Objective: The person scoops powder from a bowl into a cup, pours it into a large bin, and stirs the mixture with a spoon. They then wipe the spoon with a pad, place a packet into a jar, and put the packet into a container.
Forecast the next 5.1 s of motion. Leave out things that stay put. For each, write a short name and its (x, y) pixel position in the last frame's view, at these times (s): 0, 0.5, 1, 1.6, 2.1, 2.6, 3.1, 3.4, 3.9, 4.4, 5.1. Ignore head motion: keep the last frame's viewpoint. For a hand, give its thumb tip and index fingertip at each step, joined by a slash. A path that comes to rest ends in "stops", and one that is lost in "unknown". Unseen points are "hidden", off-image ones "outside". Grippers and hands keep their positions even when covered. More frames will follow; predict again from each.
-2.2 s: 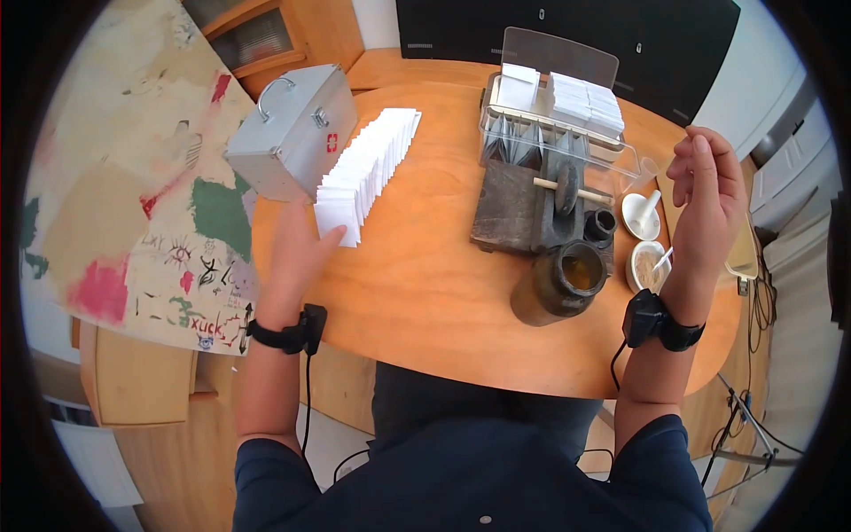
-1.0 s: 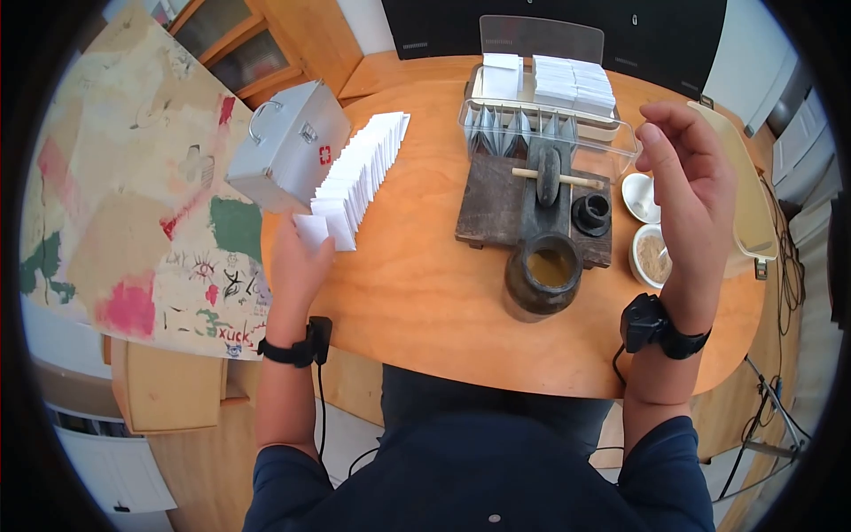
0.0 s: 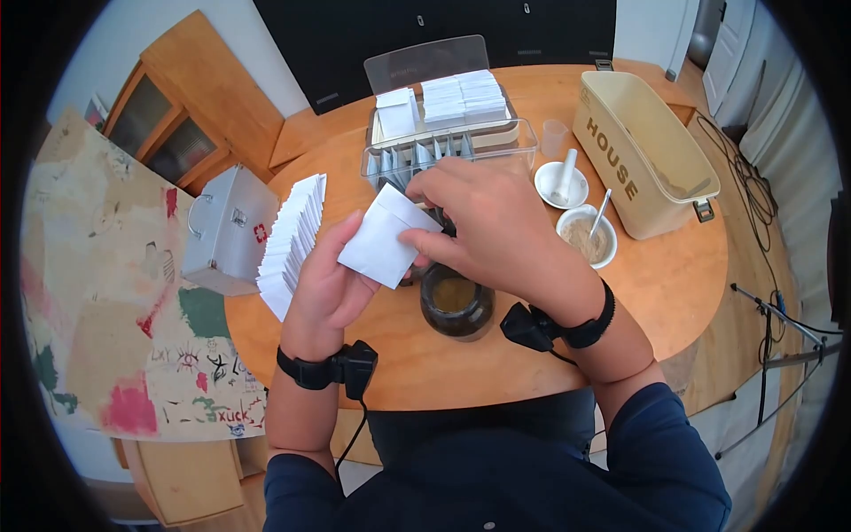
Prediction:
small white paper packet: (387, 237) (383, 232) (404, 211) (404, 210) (382, 248) (397, 275) (431, 272) (439, 276) (436, 271) (403, 236) (405, 208)
left hand: (346, 210)/(405, 200) (340, 205)/(391, 193) (411, 243)/(377, 180) (406, 248)/(377, 183) (388, 280)/(367, 214) (379, 288)/(396, 240) (381, 277)/(439, 238) (393, 273)/(448, 243) (385, 274)/(442, 239) (376, 260)/(399, 195) (406, 245)/(393, 167)
right hand: (414, 231)/(422, 203) (421, 221)/(430, 202) (438, 191)/(438, 200) (435, 195)/(441, 204) (461, 166)/(478, 179) (480, 157)/(495, 165) (489, 155)/(502, 163) (503, 161)/(502, 170) (492, 156)/(504, 161) (481, 159)/(490, 167) (430, 190)/(435, 204)

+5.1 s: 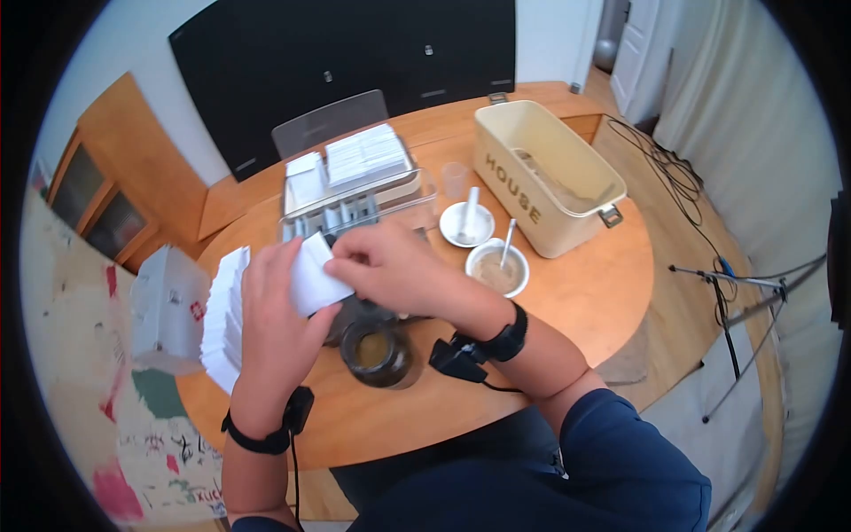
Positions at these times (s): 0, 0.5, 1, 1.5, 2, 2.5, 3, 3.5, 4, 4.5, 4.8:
small white paper packet: (316, 277) (344, 193) (304, 185) stops
small white paper packet: (219, 368) (219, 368) (219, 368) (219, 368) (219, 368) (223, 378) (223, 370) (272, 336) (311, 342) (310, 288) (320, 278)
left hand: (322, 311)/(297, 243) (229, 299)/(242, 292) (258, 307)/(271, 306) (257, 307)/(269, 307) (258, 305)/(270, 304) (222, 371)/(198, 365) (241, 374)/(194, 359) (266, 337)/(238, 284) (305, 346)/(284, 264) (331, 322)/(281, 265) (337, 320)/(288, 256)
right hand: (333, 259)/(341, 270) (363, 184)/(372, 182) (309, 169)/(312, 168) (308, 171)/(310, 168) (282, 176)/(284, 163) (338, 215)/(340, 202) (355, 230)/(353, 214) (335, 279)/(336, 265) (315, 309)/(308, 298) (327, 267)/(334, 273) (323, 267)/(331, 276)

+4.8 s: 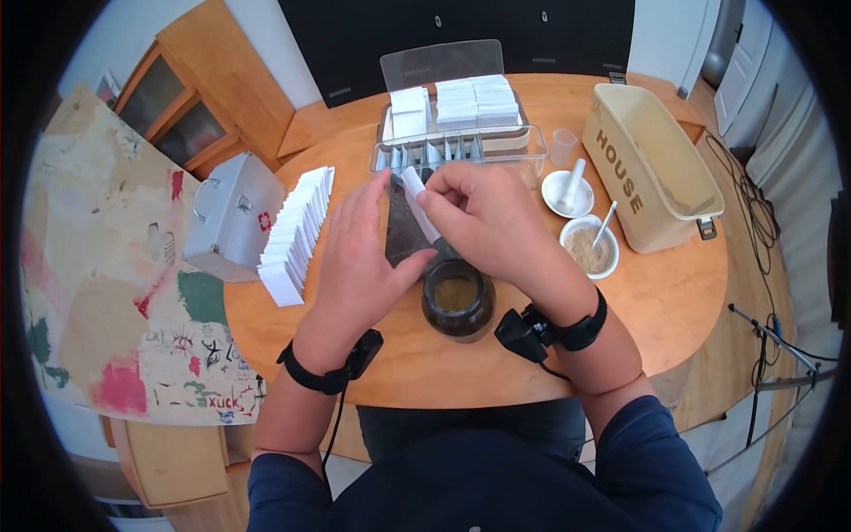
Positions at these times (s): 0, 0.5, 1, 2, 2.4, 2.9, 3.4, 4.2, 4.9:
small white paper packet: (420, 206) (406, 214) (390, 234) (438, 278) (439, 278) (440, 274) (403, 242) (420, 202) (412, 103)
left hand: (424, 255)/(390, 176) (423, 249)/(389, 177) (397, 258)/(384, 204) (399, 273)/(454, 240) (397, 275)/(447, 243) (410, 279)/(451, 242) (394, 274)/(423, 206) (405, 237)/(381, 191) (329, 224)/(341, 229)
right hand: (431, 194)/(434, 207) (433, 196)/(437, 206) (422, 203)/(445, 203) (472, 165)/(489, 170) (477, 163)/(492, 167) (479, 163)/(497, 167) (485, 163)/(495, 170) (443, 193)/(454, 196) (408, 88)/(415, 83)

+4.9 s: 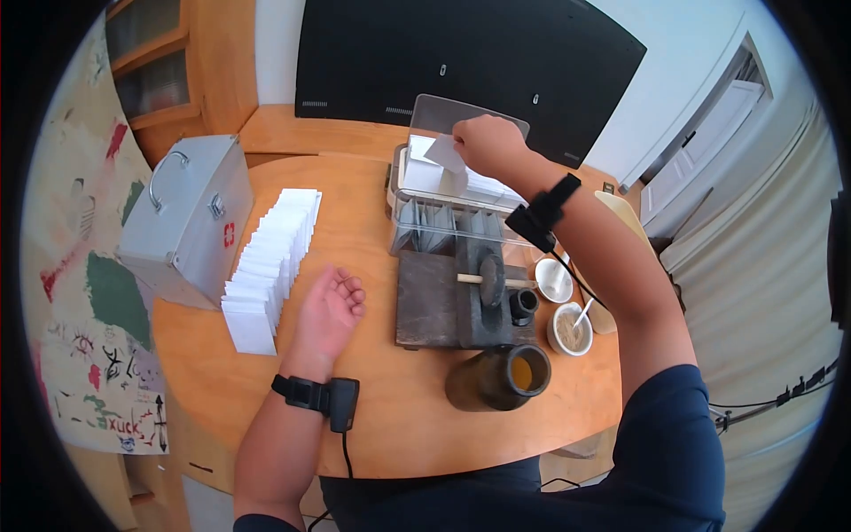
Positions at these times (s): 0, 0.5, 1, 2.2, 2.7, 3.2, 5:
small white paper packet: (447, 158) (417, 169) (417, 164) stops
left hand: (328, 265)/(343, 276) (335, 270)/(347, 277) (337, 270)/(348, 275) (341, 271)/(349, 275) stops
right hand: (459, 145)/(463, 142) (435, 173)/(438, 164) (437, 159)/(436, 151) (427, 180)/(434, 140) (426, 176)/(430, 140) (424, 173)/(430, 141) (431, 164)/(426, 136)

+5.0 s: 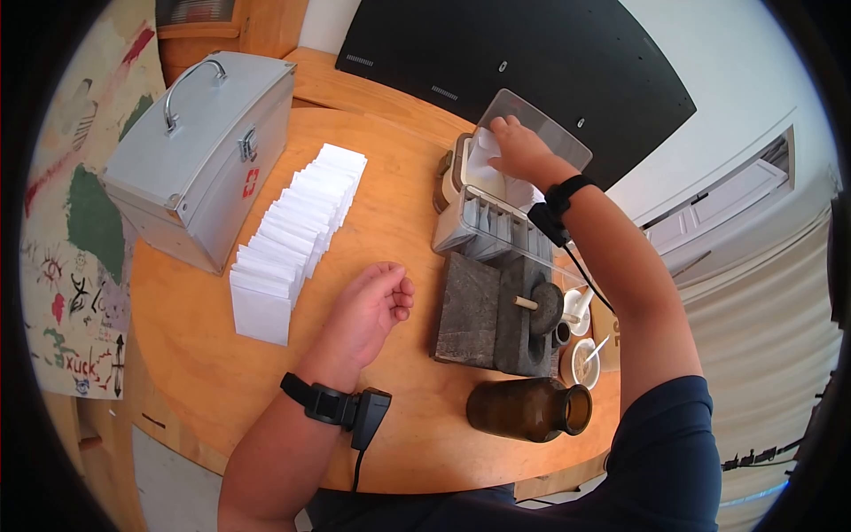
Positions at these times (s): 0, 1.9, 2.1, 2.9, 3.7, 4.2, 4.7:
small white paper packet: (261, 318) (261, 318) (261, 318) (261, 318) (249, 299) (485, 393) (577, 407)
right hand: (493, 164)/(496, 134) (490, 175)/(508, 136) (487, 176)/(503, 134) (619, 253)/(617, 235) (687, 324)/(686, 301) (639, 360)/(642, 346) (602, 386)/(608, 373)

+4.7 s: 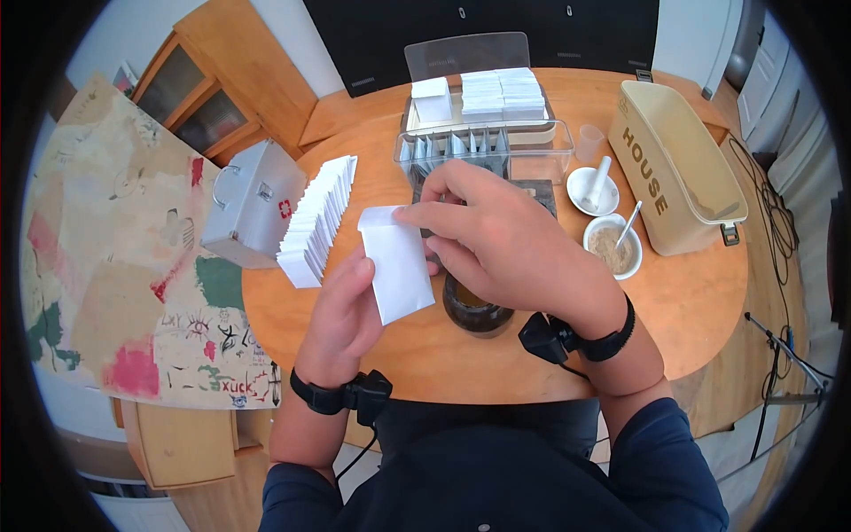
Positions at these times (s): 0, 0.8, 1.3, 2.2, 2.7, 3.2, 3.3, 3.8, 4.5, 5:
small white paper packet: (398, 266) (393, 246) (400, 247) (398, 281) (456, 264) (475, 271) (475, 271) (470, 268) (421, 212) (432, 193)
left hand: (362, 255)/(406, 222) (402, 270)/(374, 211) (417, 288)/(367, 219) (398, 328)/(406, 257) (439, 286)/(467, 229) (439, 281)/(478, 232) (437, 283)/(479, 233) (438, 281)/(471, 234) (437, 256)/(410, 169) (428, 233)/(385, 155)
right hand: (440, 242)/(414, 224) (424, 252)/(426, 228) (430, 238)/(437, 234) (443, 243)/(438, 216) (485, 201)/(490, 175) (500, 193)/(505, 167) (504, 191)/(509, 166) (502, 188)/(510, 161) (478, 193)/(478, 193) (460, 192)/(476, 202)

